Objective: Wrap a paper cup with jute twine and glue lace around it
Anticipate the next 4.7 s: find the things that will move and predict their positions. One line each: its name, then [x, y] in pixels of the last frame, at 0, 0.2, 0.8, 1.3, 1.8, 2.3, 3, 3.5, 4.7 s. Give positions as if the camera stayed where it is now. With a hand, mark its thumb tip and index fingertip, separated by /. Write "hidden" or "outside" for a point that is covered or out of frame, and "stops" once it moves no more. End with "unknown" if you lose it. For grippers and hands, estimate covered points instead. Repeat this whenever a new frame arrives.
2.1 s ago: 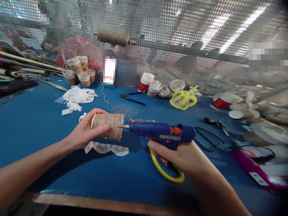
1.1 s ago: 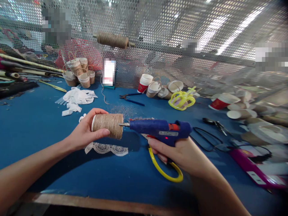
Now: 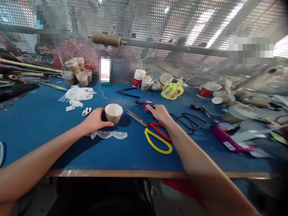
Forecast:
twine-wrapped paper cup: [114, 113] [115, 113] [115, 113] [115, 113] [115, 113] [114, 113] [115, 114] [115, 113] [118, 130]
white lace strip: [109, 134] [109, 134] [109, 133] [110, 124] [109, 121] [109, 116] [109, 115] [110, 115] [116, 123]
left hand: [114, 123]/[110, 113] [106, 131]/[101, 129] [105, 133]/[104, 132] [105, 129]/[100, 128] [106, 122]/[101, 123] [106, 117]/[101, 119] [107, 115]/[102, 117] [107, 115]/[103, 116] [109, 124]/[101, 124]
right hand: [146, 106]/[148, 109] [145, 108]/[149, 114] [124, 133]/[123, 133] [123, 125]/[122, 124] [119, 123]/[121, 126] [120, 118]/[121, 121] [120, 117]/[121, 119] [120, 117]/[120, 116] [126, 124]/[126, 120]

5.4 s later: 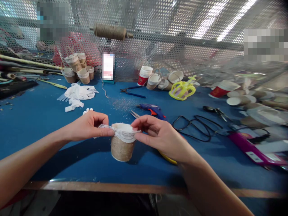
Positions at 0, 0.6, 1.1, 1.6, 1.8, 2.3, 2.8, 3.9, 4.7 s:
twine-wrapped paper cup: [123, 142] [124, 148] [121, 153] [119, 154] [119, 152] [124, 125] [116, 126] [116, 128] [122, 136]
white lace strip: [122, 134] [123, 138] [122, 139] [121, 139] [122, 139] [127, 116] [120, 118] [119, 121] [126, 130]
left hand: [114, 133]/[102, 132] [116, 137]/[112, 132] [112, 136]/[124, 123] [110, 136]/[124, 123] [111, 134]/[124, 122] [117, 125]/[111, 114] [123, 131]/[114, 111] [123, 137]/[112, 107] [129, 153]/[123, 114]
right hand: [133, 134]/[132, 129] [133, 138]/[133, 131] [137, 139]/[133, 130] [135, 139]/[130, 130] [136, 139]/[131, 131] [138, 122]/[137, 114] [140, 124]/[139, 112] [127, 151]/[119, 133] [129, 135]/[129, 136]

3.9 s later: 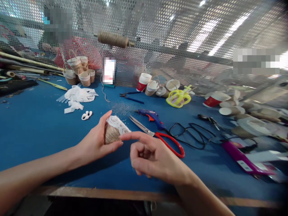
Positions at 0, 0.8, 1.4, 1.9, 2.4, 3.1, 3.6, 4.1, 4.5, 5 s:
twine-wrapped paper cup: [115, 132] [121, 141] [123, 152] [124, 151] [124, 150] [124, 151] [122, 162] [122, 172] [117, 159] [112, 140]
white lace strip: [118, 125] [125, 135] [125, 144] [123, 151] [122, 148] [123, 150] [123, 154] [124, 158] [122, 150] [119, 132]
left hand: [121, 141]/[111, 111] [127, 158]/[123, 118] [120, 144]/[112, 138] [118, 150]/[113, 145] [117, 150]/[116, 143] [121, 146]/[113, 144] [118, 150]/[108, 146] [118, 153]/[128, 144] [117, 142]/[126, 148] [118, 123]/[124, 134]
right hand: [126, 156]/[119, 137] [128, 139]/[128, 140] [134, 149]/[135, 148] [134, 150]/[135, 152] [134, 151]/[134, 156] [133, 155]/[134, 158] [131, 159]/[134, 162] [131, 166]/[135, 164] [129, 158]/[133, 159] [136, 140]/[128, 141]

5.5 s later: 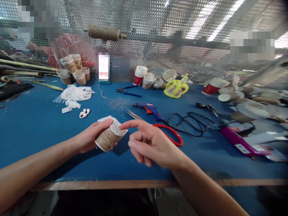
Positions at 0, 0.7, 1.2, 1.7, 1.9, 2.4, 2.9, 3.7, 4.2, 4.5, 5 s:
twine-wrapped paper cup: [110, 135] [106, 133] [104, 132] [110, 139] [113, 138] [114, 134] [115, 134] [114, 135] [117, 138] [115, 134] [116, 136]
white lace strip: [117, 127] [113, 123] [112, 121] [117, 132] [119, 130] [119, 127] [121, 144] [122, 145] [123, 141] [120, 132] [120, 132]
left hand: [114, 119]/[122, 131] [107, 113]/[118, 130] [104, 112]/[122, 125] [114, 121]/[123, 123] [115, 120]/[119, 120] [114, 123]/[112, 125] [117, 130]/[118, 120] [118, 138]/[118, 124] [120, 139]/[121, 130] [114, 128]/[122, 123] [112, 124]/[124, 127]
right hand: [127, 140]/[118, 129] [129, 146]/[116, 129] [131, 147]/[119, 132] [123, 138]/[123, 138] [125, 136]/[128, 138] [124, 131]/[123, 133] [123, 132]/[123, 133] [125, 134]/[124, 135] [126, 128]/[123, 132] [128, 127]/[125, 126] [129, 126]/[130, 133]

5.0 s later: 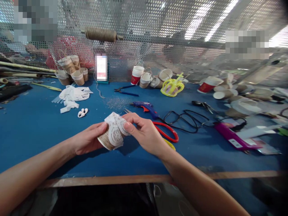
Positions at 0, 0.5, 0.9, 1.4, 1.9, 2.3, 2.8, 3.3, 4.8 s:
twine-wrapped paper cup: [112, 132] [111, 130] [110, 131] [112, 132] [121, 112] [119, 113] [113, 120] [106, 110] [104, 116]
blue hot glue gun: [147, 107] [147, 107] [147, 107] [147, 107] [147, 107] [147, 107] [147, 107] [145, 105] [150, 118]
white lace strip: [116, 128] [115, 127] [115, 127] [118, 131] [126, 119] [122, 137] [121, 126] [114, 128] [111, 127]
left hand: [108, 121]/[120, 124] [105, 116]/[122, 125] [104, 118]/[121, 125] [115, 130]/[116, 121] [114, 127]/[105, 119] [127, 159]/[125, 160] [114, 127]/[111, 110] [110, 118]/[106, 104] [111, 122]/[103, 112]
right hand: [125, 122]/[126, 129] [128, 120]/[126, 126] [131, 127]/[122, 125] [123, 125]/[123, 130] [136, 112]/[131, 114] [133, 114]/[130, 117] [128, 120]/[127, 125] [145, 104]/[147, 113] [137, 125]/[143, 128]

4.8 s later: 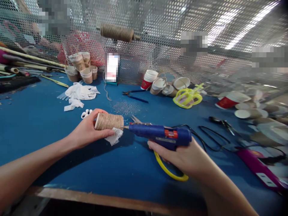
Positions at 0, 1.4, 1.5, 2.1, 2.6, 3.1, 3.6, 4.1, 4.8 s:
twine-wrapped paper cup: [109, 122] [110, 123] [110, 124] [110, 124] [110, 124] [110, 125] stops
blue hot glue gun: [164, 134] [169, 135] [169, 135] [169, 133] [172, 133] [175, 134] [175, 132] [177, 130] [178, 134]
white lace strip: [115, 136] [116, 136] [116, 137] [117, 138] [117, 136] [118, 138] [119, 142] stops
left hand: [116, 131]/[108, 117] [115, 132]/[108, 118] [114, 133]/[108, 118] [115, 135]/[109, 119] [115, 133]/[109, 119] [114, 136]/[109, 119] [115, 140]/[109, 119] stops
right hand: [147, 141]/[154, 146] [149, 142]/[151, 144] [150, 142]/[153, 145] [150, 141]/[155, 148] [151, 140]/[158, 149] [152, 141]/[161, 150] [152, 139]/[163, 150] stops

